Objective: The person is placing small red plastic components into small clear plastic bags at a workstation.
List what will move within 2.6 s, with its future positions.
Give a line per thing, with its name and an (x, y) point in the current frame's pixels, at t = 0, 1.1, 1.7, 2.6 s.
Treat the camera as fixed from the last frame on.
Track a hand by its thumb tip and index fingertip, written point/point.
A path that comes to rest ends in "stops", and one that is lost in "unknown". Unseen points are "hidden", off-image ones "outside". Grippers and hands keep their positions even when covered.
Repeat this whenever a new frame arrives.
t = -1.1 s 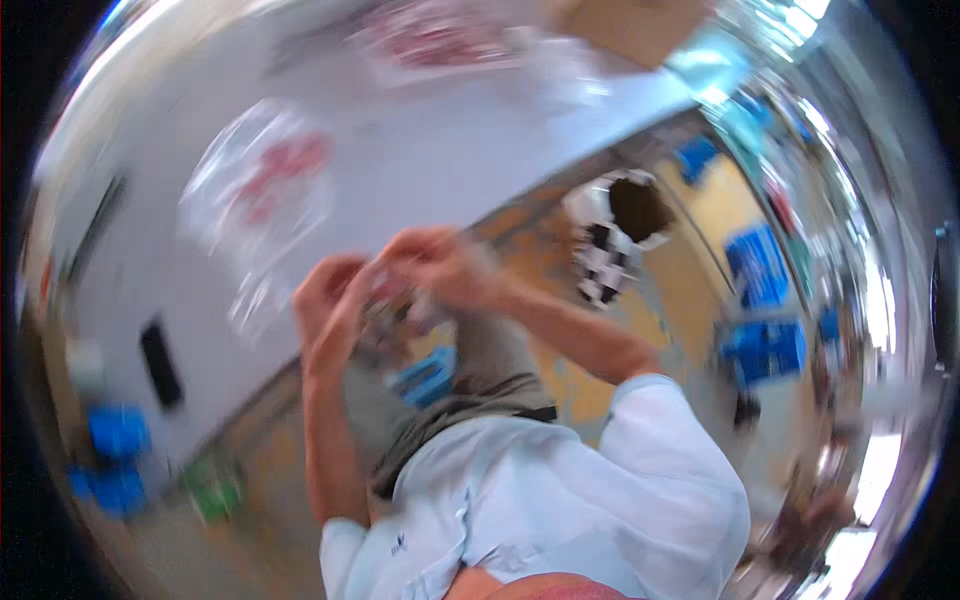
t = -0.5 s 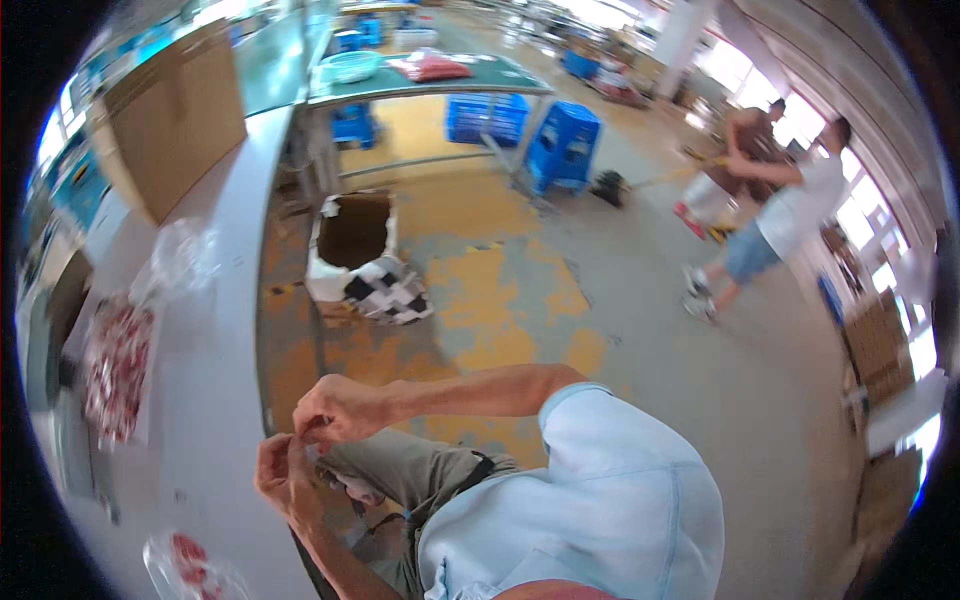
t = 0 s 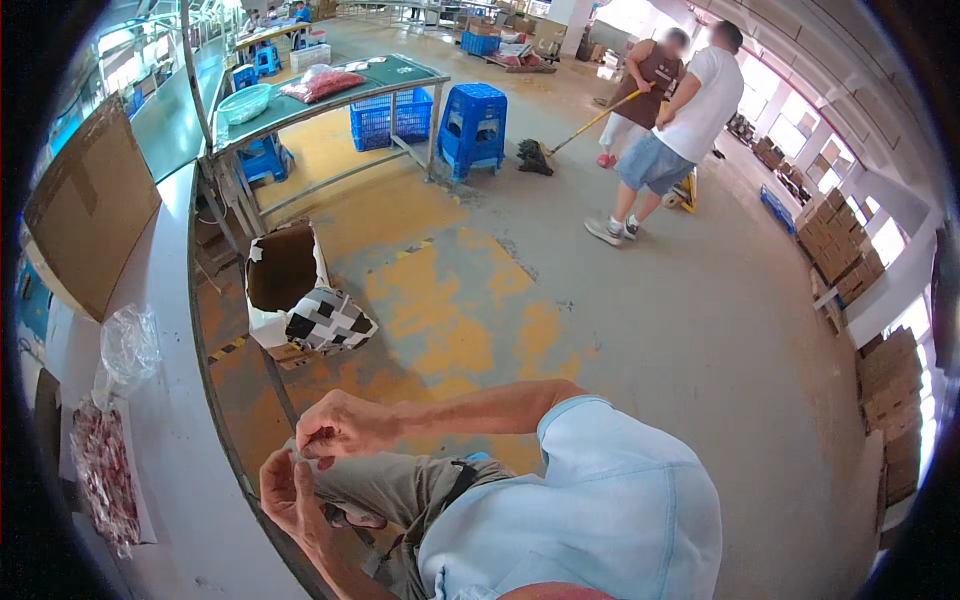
small clear plastic bag: (305, 454) (330, 434) (341, 421) (347, 412)
left hand: (290, 459)/(289, 462) (327, 440)/(324, 438) (333, 427)/(329, 427) (338, 424)/(333, 421)
right hand: (310, 452)/(311, 457) (337, 431)/(337, 429) (347, 417)/(347, 412) (356, 409)/(356, 405)

